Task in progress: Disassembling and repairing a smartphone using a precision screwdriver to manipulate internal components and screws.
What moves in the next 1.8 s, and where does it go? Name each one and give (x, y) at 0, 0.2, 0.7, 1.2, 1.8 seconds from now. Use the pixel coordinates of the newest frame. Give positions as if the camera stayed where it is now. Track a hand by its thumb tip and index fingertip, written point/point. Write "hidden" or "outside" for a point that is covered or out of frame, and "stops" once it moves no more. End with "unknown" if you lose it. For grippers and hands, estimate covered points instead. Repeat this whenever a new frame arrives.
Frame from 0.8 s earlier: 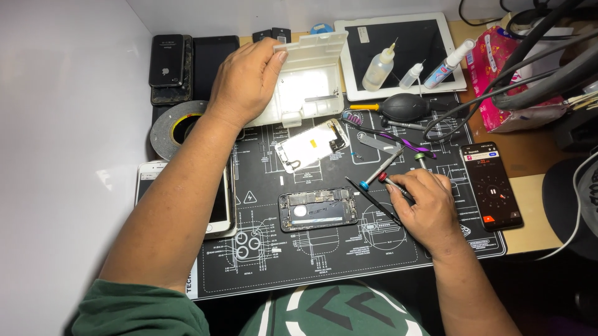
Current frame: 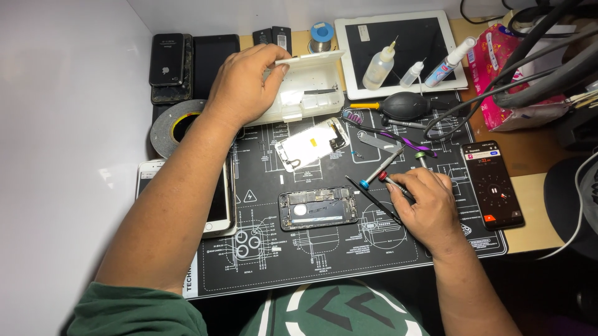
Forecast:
left hand: (282, 66)/(286, 65) (281, 64)/(286, 61) (282, 57)/(289, 55) (294, 84)/(295, 71) (294, 107)/(305, 87)

